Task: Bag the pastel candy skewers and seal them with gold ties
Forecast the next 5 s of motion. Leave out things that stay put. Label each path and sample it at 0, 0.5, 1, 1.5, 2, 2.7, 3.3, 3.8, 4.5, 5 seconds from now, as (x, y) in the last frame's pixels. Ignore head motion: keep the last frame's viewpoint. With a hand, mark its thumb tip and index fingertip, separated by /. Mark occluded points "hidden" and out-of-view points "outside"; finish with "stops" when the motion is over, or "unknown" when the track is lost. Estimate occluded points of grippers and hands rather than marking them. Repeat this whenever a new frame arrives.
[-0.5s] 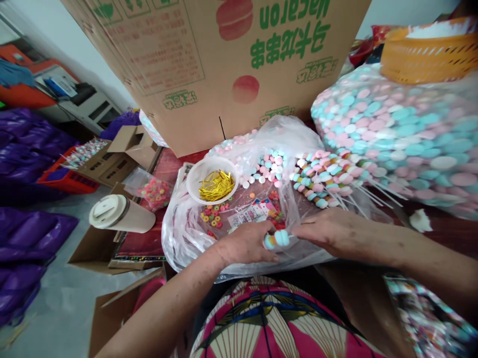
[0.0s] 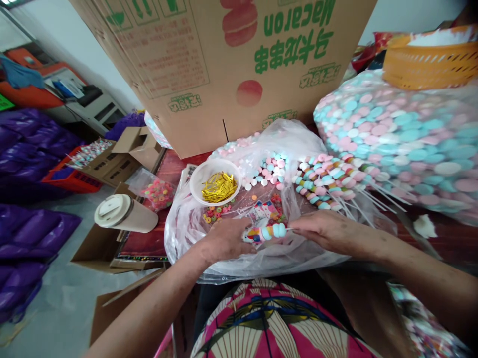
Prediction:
pastel candy skewer: (263, 234) (265, 239) (264, 230) (266, 230) (261, 226) (256, 236) (250, 237) (241, 240) (209, 238) (188, 237)
clear printed candy bag: (255, 236) (259, 239) (258, 231) (264, 230) (261, 226) (256, 236) (250, 237) (241, 240) (209, 238) (188, 237)
left hand: (258, 252)/(254, 231) (267, 256)/(258, 245) (267, 249)/(258, 224) (280, 241)/(268, 232) (269, 254)/(268, 221) (260, 228)/(260, 242) (249, 217)/(248, 206) (248, 230)/(251, 242) (234, 246)/(236, 250) (195, 227)/(200, 234)
right hand: (297, 229)/(290, 237) (309, 232)/(291, 234) (304, 230)/(295, 236) (292, 226)/(289, 232) (290, 224)/(290, 232) (265, 224)/(265, 230) (246, 224)/(256, 233) (247, 219)/(251, 228) (242, 240)/(244, 248) (207, 195)/(212, 195)

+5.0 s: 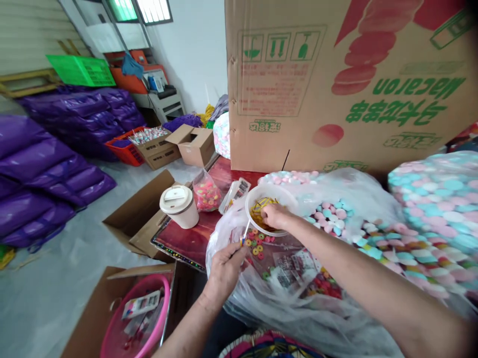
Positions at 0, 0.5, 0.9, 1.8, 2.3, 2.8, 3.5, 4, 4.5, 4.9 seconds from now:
pastel candy skewer: (239, 253) (244, 253) (275, 263) (304, 304) (304, 304) (304, 298) (303, 298) (307, 297) (309, 289) (314, 303)
clear printed candy bag: (239, 253) (244, 253) (275, 264) (304, 304) (303, 307) (303, 301) (302, 302) (306, 299) (309, 293) (314, 305)
gold twist tie: hidden (273, 213) (303, 244) (312, 275) (319, 267) (319, 262) (311, 255) (313, 259) (309, 250) (316, 261)
left hand: (250, 245)/(250, 254) (257, 232)/(258, 235) (284, 236)/(283, 240) (321, 280)/(316, 278) (325, 278)/(318, 248) (328, 269)/(314, 271) (329, 265)/(314, 269) (319, 257)/(307, 253) (320, 258)/(310, 259) (331, 274)/(321, 277)
right hand: (257, 213)/(262, 214) (270, 212)/(269, 212) (303, 245)/(300, 249) (317, 279)/(317, 295) (316, 279)/(321, 287) (314, 266)/(326, 281) (320, 270)/(301, 264) (312, 264)/(297, 241) (317, 258)/(311, 270) (325, 270)/(314, 276)

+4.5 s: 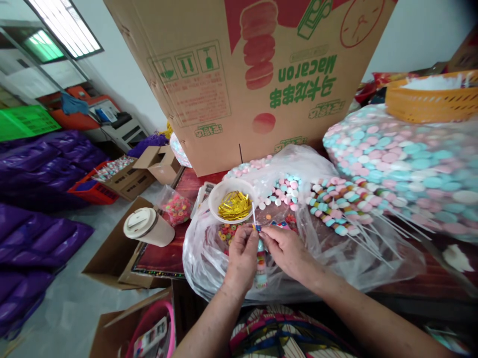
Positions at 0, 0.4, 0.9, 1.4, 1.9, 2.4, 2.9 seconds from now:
pastel candy skewer: (261, 260) (266, 268) (270, 260) (258, 213) (274, 250) (269, 244) (269, 218)
clear printed candy bag: (261, 263) (266, 271) (270, 262) (258, 213) (274, 252) (269, 245) (269, 218)
gold twist tie: (256, 228) (263, 235) (269, 228) (271, 239) (275, 238) (278, 238) hidden
left hand: (263, 231)/(261, 235) (270, 241)/(268, 246) (281, 247)/(277, 232) (237, 196)/(257, 201) (224, 208)/(270, 247) (275, 245)/(285, 233) (280, 232)/(287, 243)
right hand: (262, 233)/(261, 243) (273, 239)/(267, 248) (280, 234)/(279, 240) (273, 235)/(281, 245) (276, 232)/(282, 242) (277, 240)/(290, 248) (270, 247)/(279, 255)

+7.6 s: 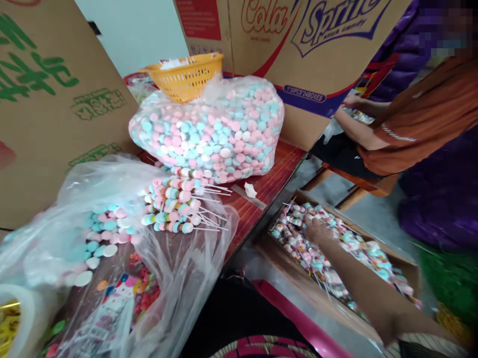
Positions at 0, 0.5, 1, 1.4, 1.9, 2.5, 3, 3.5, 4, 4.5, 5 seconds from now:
clear printed candy bag: (106, 316) (106, 316) (98, 342) outside outside outside outside outside outside outside outside
pastel candy skewer: hidden hidden hidden hidden hidden hidden hidden hidden (181, 190) (122, 265) (102, 321)

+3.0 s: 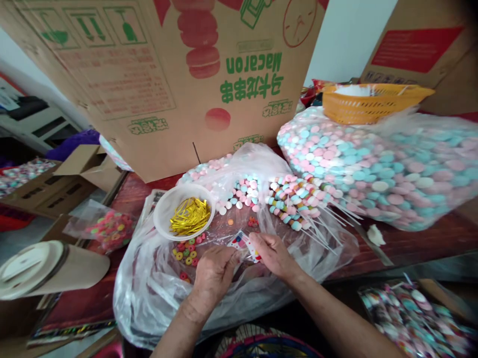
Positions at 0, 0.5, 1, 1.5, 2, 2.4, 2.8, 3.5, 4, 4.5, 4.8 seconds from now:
clear printed candy bag: (240, 251) (241, 251) (237, 247) (226, 255) (225, 264) (224, 263) (230, 266) (229, 269) (237, 278) (254, 280) (249, 272)
pastel candy skewer: hidden hidden (311, 187) (287, 216) (275, 240) (276, 234) (280, 254) (284, 240) (279, 264) (260, 277) (252, 269)
left hand: (239, 254)/(241, 262) (237, 259)/(239, 261) (227, 252)/(233, 246) (216, 257)/(226, 252) (219, 268)/(226, 276) (216, 268)/(224, 274) (226, 268)/(228, 280) (223, 266)/(223, 285) (236, 273)/(236, 287) (283, 312)/(271, 285) (265, 318)/(262, 273)
right hand: (248, 235)/(261, 252) (251, 235)/(263, 252) (336, 206)/(330, 207) (329, 229)/(314, 223) (322, 245)/(306, 235) (325, 241)/(309, 230) (331, 256)/(308, 249) (334, 246)/(313, 239) (332, 255)/(311, 247) unknown

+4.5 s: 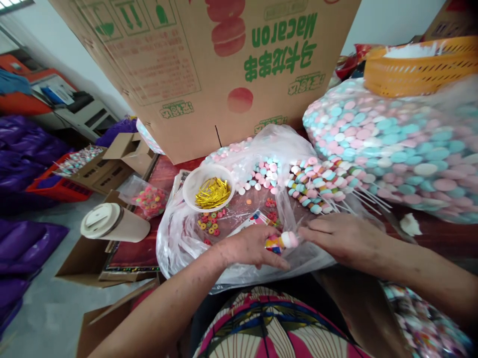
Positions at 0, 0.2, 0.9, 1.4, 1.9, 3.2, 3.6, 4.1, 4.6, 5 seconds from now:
clear printed candy bag: (269, 246) (265, 238) (272, 237) (245, 248) (241, 236) (177, 247) (178, 253) (176, 257) (188, 243) (208, 243)
pastel candy skewer: (275, 244) (268, 237) (272, 237) (245, 248) (241, 236) (177, 247) (178, 253) (176, 257) (188, 242) (208, 242)
gold twist tie: hidden hidden hidden hidden hidden hidden (212, 192) (209, 193) (196, 212) (237, 207)
left hand: (294, 271)/(284, 253) (277, 273)/(276, 241) unknown

